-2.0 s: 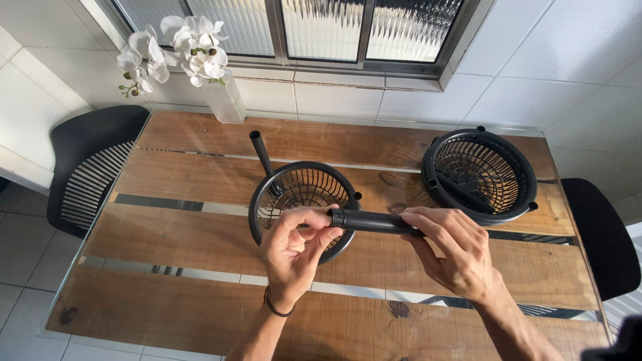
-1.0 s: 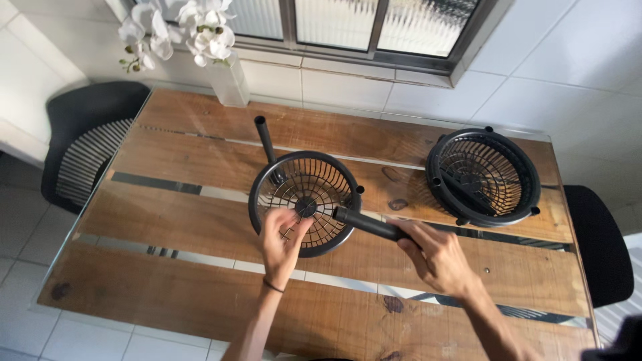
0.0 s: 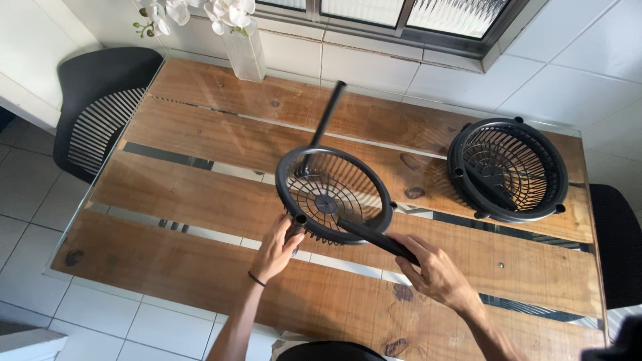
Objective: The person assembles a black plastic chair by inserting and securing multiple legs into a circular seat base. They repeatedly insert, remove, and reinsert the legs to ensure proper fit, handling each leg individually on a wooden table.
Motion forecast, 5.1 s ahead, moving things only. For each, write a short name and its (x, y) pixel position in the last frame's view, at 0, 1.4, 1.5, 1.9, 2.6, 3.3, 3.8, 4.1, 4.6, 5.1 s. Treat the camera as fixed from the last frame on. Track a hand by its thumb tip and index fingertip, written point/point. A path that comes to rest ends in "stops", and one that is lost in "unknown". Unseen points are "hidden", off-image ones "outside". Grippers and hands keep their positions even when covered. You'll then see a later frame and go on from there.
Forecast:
black plastic basket base with feet: (333, 196) (338, 232) (338, 235) (332, 232) (322, 248) (321, 249) (324, 235) (360, 206) (364, 203) (355, 193)
black plastic leg tube: (379, 240) (375, 215) (376, 218) (384, 210) (397, 211) (403, 211) (405, 205) (395, 175) (318, 181) (290, 189)
left hand: (301, 230)/(299, 220) (316, 223)/(320, 204) (319, 226)/(321, 206) (323, 214)/(322, 192) (325, 214)/(321, 194) (329, 194)/(327, 187) (333, 192)/(336, 181) (329, 190)/(332, 171) (303, 209)/(304, 196) (296, 214)/(292, 202)
right hand: (397, 260)/(390, 235) (400, 231)/(389, 212) (399, 231)/(388, 213) (419, 227)/(408, 204) (425, 233)/(426, 199) (417, 228)/(435, 217) (419, 226)/(435, 218) (412, 181)/(421, 159) (315, 182)/(318, 159) (281, 194)/(283, 175)

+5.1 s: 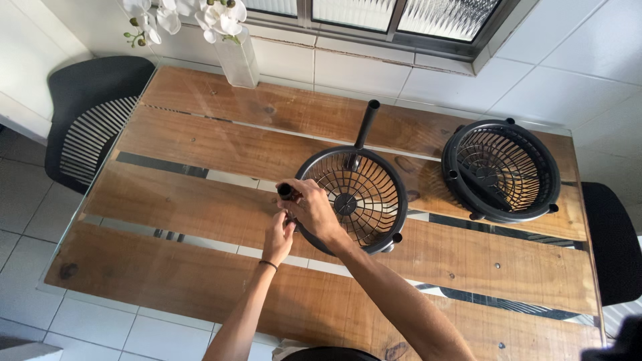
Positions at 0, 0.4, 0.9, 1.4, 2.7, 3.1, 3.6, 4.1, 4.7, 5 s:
black plastic basket base with feet: (351, 201) (345, 200) (348, 202) (360, 204) (360, 204) (360, 204) (360, 204) (360, 204) (342, 200) (338, 194)
black plastic leg tube: (287, 199) (283, 202) (287, 205) (298, 207) (298, 207) (298, 207) (298, 207) (298, 207) (278, 196) (277, 160)
black plastic leg tube: hidden hidden hidden hidden (480, 186) (467, 190) (513, 172) (469, 199) (431, 205) (413, 214)
left hand: (292, 222)/(288, 210) (297, 221)/(288, 210) (302, 222)/(284, 210) (389, 206)/(375, 213) (457, 219)/(455, 189) (472, 226)/(477, 199) (481, 203)/(471, 178) (432, 216)/(427, 199) (366, 254)/(371, 242) (331, 244)/(346, 238)
right hand: (278, 204)/(279, 184) (298, 219)/(295, 197) (388, 235)/(388, 223) (412, 219)/(415, 192) (492, 202)/(494, 189) (484, 212)/(487, 200) (498, 182)/(495, 172) (503, 201)/(510, 182) (465, 216)/(470, 219) (443, 222)/(447, 225)

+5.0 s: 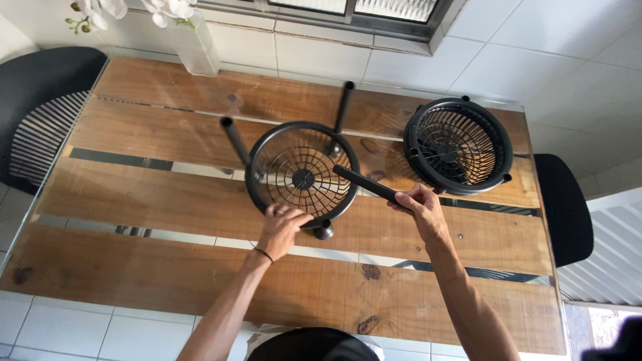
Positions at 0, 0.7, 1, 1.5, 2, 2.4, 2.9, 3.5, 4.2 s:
black plastic basket base with feet: (302, 174) (295, 167) (291, 162) (302, 169) (294, 192) (288, 204) (292, 209) stops
black plastic leg tube: (236, 141) (240, 109) (245, 91) (293, 90) (325, 128) (337, 153) (347, 164) stops
black plastic leg tube: (372, 188) (345, 181) (343, 181) (326, 184) (309, 177) (310, 174) (315, 178) stops
left hand: (296, 224)/(310, 217) (299, 222)/(293, 218) (285, 212)/(280, 206) (269, 207)/(270, 201) (278, 190)/(267, 186) (283, 194)/(270, 186) (285, 194)/(277, 193) (292, 191)/(279, 188) (288, 188)/(275, 190)
right hand: (400, 193)/(404, 197) (378, 188)/(367, 188) (369, 199)/(361, 190) (352, 198)/(352, 182) (338, 191)/(337, 171) (340, 187)/(338, 167) (356, 188)/(336, 173) (340, 192)/(351, 181) (326, 187)/(349, 193)

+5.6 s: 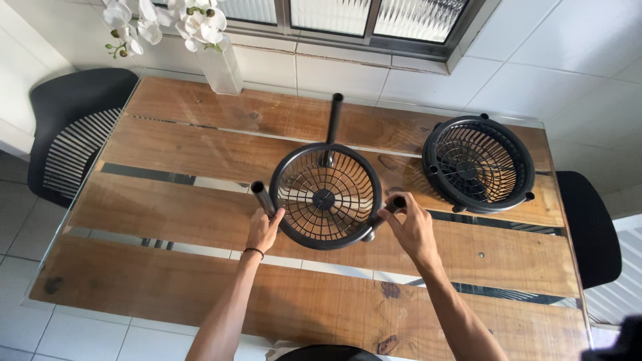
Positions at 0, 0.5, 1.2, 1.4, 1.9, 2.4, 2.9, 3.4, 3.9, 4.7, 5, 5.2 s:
black round plastic basket: (480, 162) (480, 162) (480, 162) (482, 169) (480, 168) (529, 128) (445, 121) (378, 175) (333, 251) (342, 240) (338, 227) (336, 192)
left hand: (283, 210)/(275, 218) (301, 248)/(295, 252) (438, 199)/(419, 178) (435, 187)/(411, 169) (429, 185)/(419, 167) (467, 162)/(458, 142) (373, 162)/(364, 121) (297, 236)/(288, 213) (333, 237)/(354, 196) (312, 224)/(330, 198) (295, 207)/(330, 193) (304, 194)/(324, 181)
right hand: (380, 211)/(391, 197) (403, 232)/(410, 212) (510, 232)/(529, 219) (523, 220)/(545, 211) (515, 211)/(528, 199) (576, 194)/(590, 177) (527, 159)/(535, 141) (477, 113)/(474, 92) (333, 232)/(344, 205) (350, 257)/(369, 210) (343, 260)/(345, 222) (343, 251)/(341, 214)

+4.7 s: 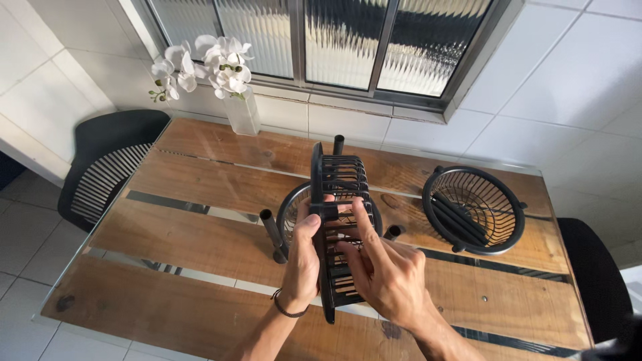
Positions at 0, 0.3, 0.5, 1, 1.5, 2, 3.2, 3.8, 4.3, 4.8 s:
black round plastic basket: (339, 229) (336, 218) (336, 190) (327, 163) (326, 159) (325, 194) (340, 202) (333, 228) (335, 216) (346, 215)
left hand: (314, 216)/(331, 197) (302, 201)/(331, 194) (309, 192)/(327, 184) (310, 184)/(322, 167) (310, 215)/(319, 190) (323, 278)/(329, 226) (304, 226)/(319, 220) (265, 280)/(285, 261) (351, 261)/(338, 252) (372, 231)/(359, 230)
right hand: (345, 246)/(361, 199) (339, 247)/(340, 207) (340, 243)/(338, 205) (352, 242)/(341, 196) (344, 244)/(336, 211) (338, 229)/(353, 177) (325, 265)/(327, 223) (398, 171)/(377, 157) (389, 261)/(397, 231) (395, 266)/(401, 230)

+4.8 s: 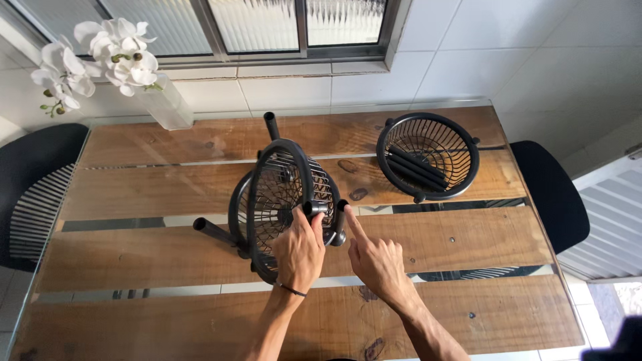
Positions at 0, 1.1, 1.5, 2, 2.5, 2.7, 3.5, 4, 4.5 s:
black round plastic basket: (288, 206) (285, 207) (288, 205) (285, 179) (275, 180) (274, 182) (273, 183) (276, 180) (265, 188)
left hand: (321, 214)/(309, 215) (319, 211)/(306, 211) (342, 241)/(329, 221) (345, 239)/(336, 214) (322, 228)/(325, 203) (321, 231)/(323, 206) (323, 231)/(325, 208) (300, 254)/(274, 218) (193, 223)/(208, 206)
right hand: (354, 241)/(352, 204) (347, 245)/(347, 207) (350, 218)/(347, 202) (355, 207)/(356, 188) (344, 198)/(341, 183) (343, 200)/(340, 183) (342, 202)/(340, 189) (345, 200)/(353, 179) (212, 237)/(208, 210)

